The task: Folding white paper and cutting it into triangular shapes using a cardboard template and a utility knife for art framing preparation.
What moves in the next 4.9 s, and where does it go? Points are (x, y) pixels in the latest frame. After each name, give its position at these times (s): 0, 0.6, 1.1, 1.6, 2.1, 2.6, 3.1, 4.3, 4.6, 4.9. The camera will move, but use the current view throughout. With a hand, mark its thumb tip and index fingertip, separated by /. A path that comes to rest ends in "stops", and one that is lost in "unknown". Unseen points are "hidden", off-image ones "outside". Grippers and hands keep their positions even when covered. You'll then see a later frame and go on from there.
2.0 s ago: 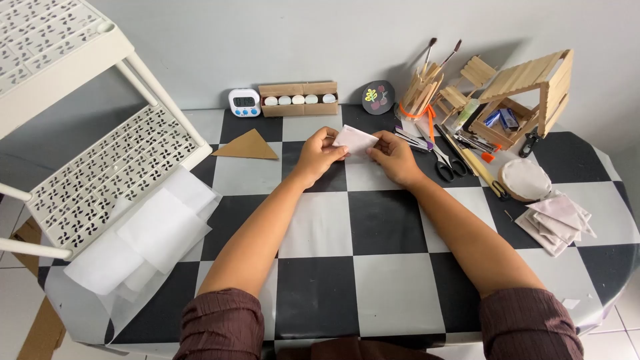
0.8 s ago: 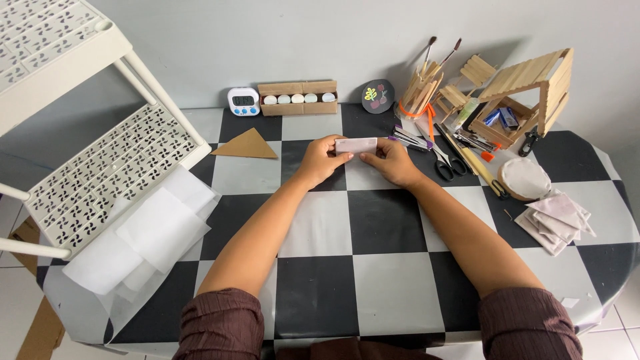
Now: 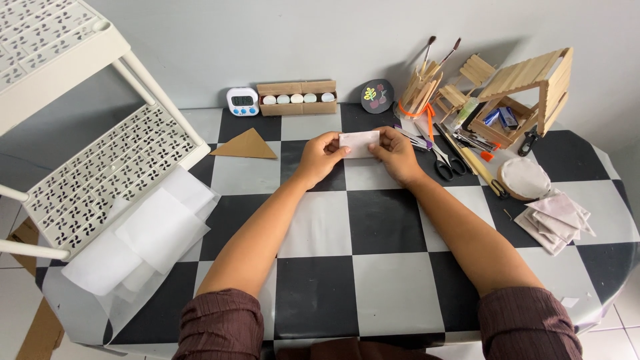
small white paper-wrapped rectangle: (359, 143) (372, 150) (445, 162) (562, 208) (585, 203) (576, 204) (560, 214) (579, 225) stops
brown cardboard triangle: (247, 146) (247, 146) (247, 146) (247, 146) (247, 146) (247, 146) (247, 146) (247, 146) (284, 142) (307, 146)
left hand: (348, 148)/(347, 139) (357, 148)/(355, 149) (428, 165)/(419, 165) (541, 205)/(525, 210) (551, 199)/(538, 209) (557, 202)/(540, 210) (542, 211)/(537, 206) (324, 152)/(306, 126) (322, 158)/(311, 155) (312, 151)/(309, 153)
right hand: (368, 146)/(369, 136) (386, 131)/(376, 131) (456, 146)/(454, 138) (581, 188)/(576, 189) (591, 230)/(595, 216) (579, 207)/(583, 200) (571, 204)/(575, 199) (361, 167)/(359, 169) (353, 156)/(347, 152) (345, 161)/(340, 131)

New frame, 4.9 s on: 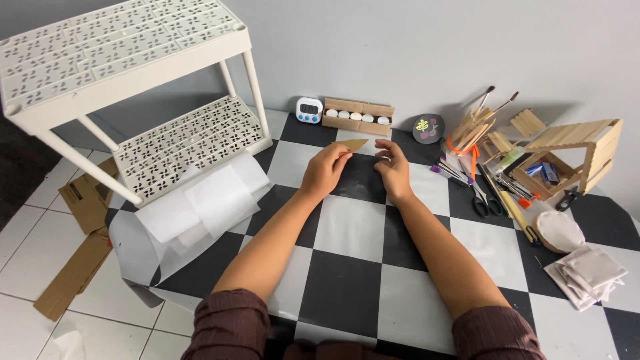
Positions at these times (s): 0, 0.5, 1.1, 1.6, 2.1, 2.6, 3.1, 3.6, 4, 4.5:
left hand: (351, 152)/(348, 154) (316, 144)/(316, 145) (316, 154)/(321, 147) (321, 158)/(321, 149) (322, 156)/(323, 154) (321, 157)/(322, 155) (320, 155)/(320, 154) (323, 154)/(318, 148) (332, 161)/(326, 145) (328, 161)/(327, 141)
right hand: (377, 168)/(377, 141) (366, 148)/(365, 147) (374, 155)/(370, 149) (373, 159)/(371, 152) (370, 161)/(367, 157) (370, 156)/(368, 155) (368, 159)/(366, 158) (368, 162)/(365, 149) (359, 163)/(364, 145) (363, 158)/(367, 140)

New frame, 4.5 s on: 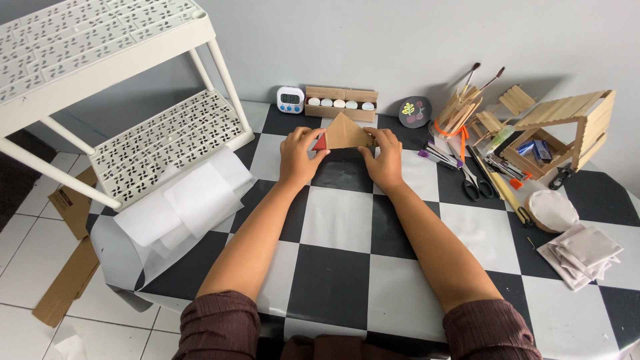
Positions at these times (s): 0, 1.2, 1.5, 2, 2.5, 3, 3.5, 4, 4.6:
left hand: (324, 151)/(323, 131) (326, 151)/(328, 127) (330, 151)/(331, 129) (327, 154)/(327, 140) (326, 152)/(324, 137) (323, 153)/(324, 137) (314, 153)/(321, 132) (311, 136)/(303, 111) (314, 136)/(313, 110)
right hand: (360, 148)/(364, 129) (350, 159)/(359, 125) (354, 156)/(364, 126) (362, 155)/(365, 130) stops

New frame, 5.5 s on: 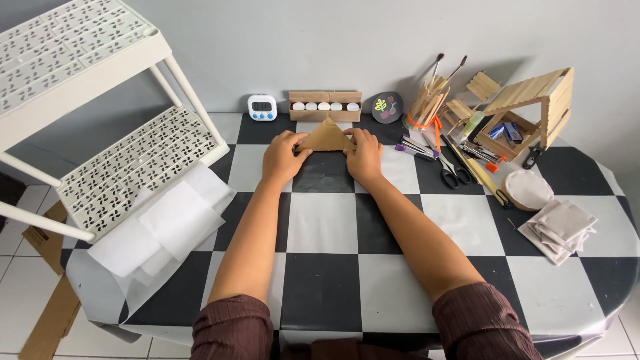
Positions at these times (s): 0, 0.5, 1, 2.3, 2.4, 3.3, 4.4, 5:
large folded white paper sheet: (153, 227) (153, 227) (153, 227) (153, 227) (153, 227) (153, 227) (258, 172) (260, 175)
bunch of small white paper scraps: (181, 218) (181, 218) (181, 218) (181, 218) (181, 218) (181, 218) (205, 220) (201, 207)
left hand: (310, 150)/(306, 136) (300, 137)/(300, 133) (300, 138)/(299, 136) (295, 133)/(298, 132) (293, 131)/(296, 132) (229, 156)/(230, 156) (201, 193)/(193, 198) (210, 191)/(190, 162)
right hand: (346, 151)/(346, 135) (348, 142)/(348, 138) (355, 135)/(354, 130) (361, 130)/(356, 137) (364, 126)/(358, 138) (293, 184)/(288, 180) (297, 114)/(294, 116) (319, 124)/(314, 124)

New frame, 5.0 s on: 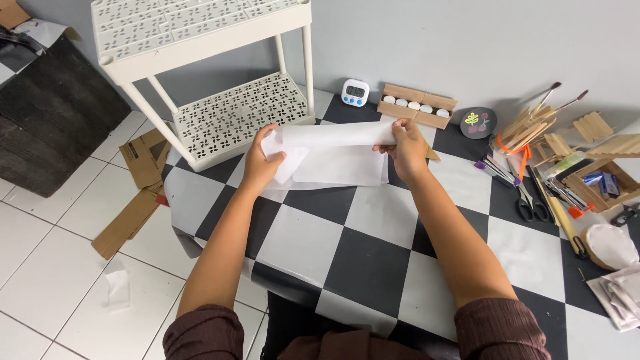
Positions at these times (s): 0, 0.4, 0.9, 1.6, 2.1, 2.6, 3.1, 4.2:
large folded white paper sheet: (330, 155) (372, 151) (409, 155) (430, 193) (429, 195) (428, 193) (422, 171) (397, 172)
bunch of small white paper scraps: (288, 163) (308, 157) (308, 157) (343, 149) (364, 141) (296, 156) (286, 153) (286, 153)
pale yellow utility knife: (567, 226) (567, 226) (567, 226) (567, 226) (567, 226) (567, 226) (567, 226) (552, 197)
left hand: (285, 155)/(276, 125) (274, 149)/(272, 119) (373, 133)/(369, 124) (335, 155)/(319, 127) (354, 148)/(348, 124) (282, 146)/(283, 122) (386, 169)/(390, 148) (361, 169)/(362, 144)
right hand: (398, 124)/(393, 123) (453, 123)/(448, 122) (511, 139)/(535, 121) (482, 179)/(483, 163) (483, 179)/(484, 168) (487, 178)/(488, 166) (477, 178)/(487, 165) (549, 210)/(553, 205)

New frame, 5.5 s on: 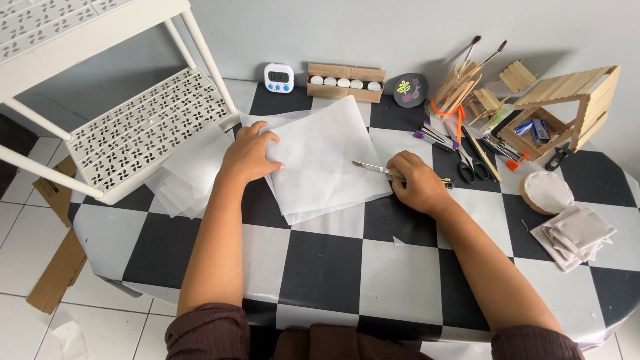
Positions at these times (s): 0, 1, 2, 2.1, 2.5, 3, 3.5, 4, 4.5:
large folded white paper sheet: (320, 160) (310, 150) (297, 141) (297, 142) (296, 141) (297, 140) (292, 145) stops
pale yellow utility knife: (392, 174) (434, 182) (405, 181) (409, 186) (402, 193) (367, 200) (373, 202) (375, 198) (381, 195)
left hand: (280, 169)/(275, 142) (358, 193)/(365, 176) (346, 180)/(349, 161) (346, 180)/(349, 161) (347, 180)/(349, 160) (346, 178)/(356, 164) (361, 172)/(356, 148) (362, 174)/(353, 143) (361, 175)/(352, 144)
right hand: (396, 178)/(388, 168) (370, 162)/(373, 146) (412, 188)/(399, 172) (420, 193)/(403, 176) (410, 201)/(396, 189) (374, 207)/(376, 204) (371, 203)/(375, 196) (374, 202)/(373, 193) (380, 199)/(374, 190)

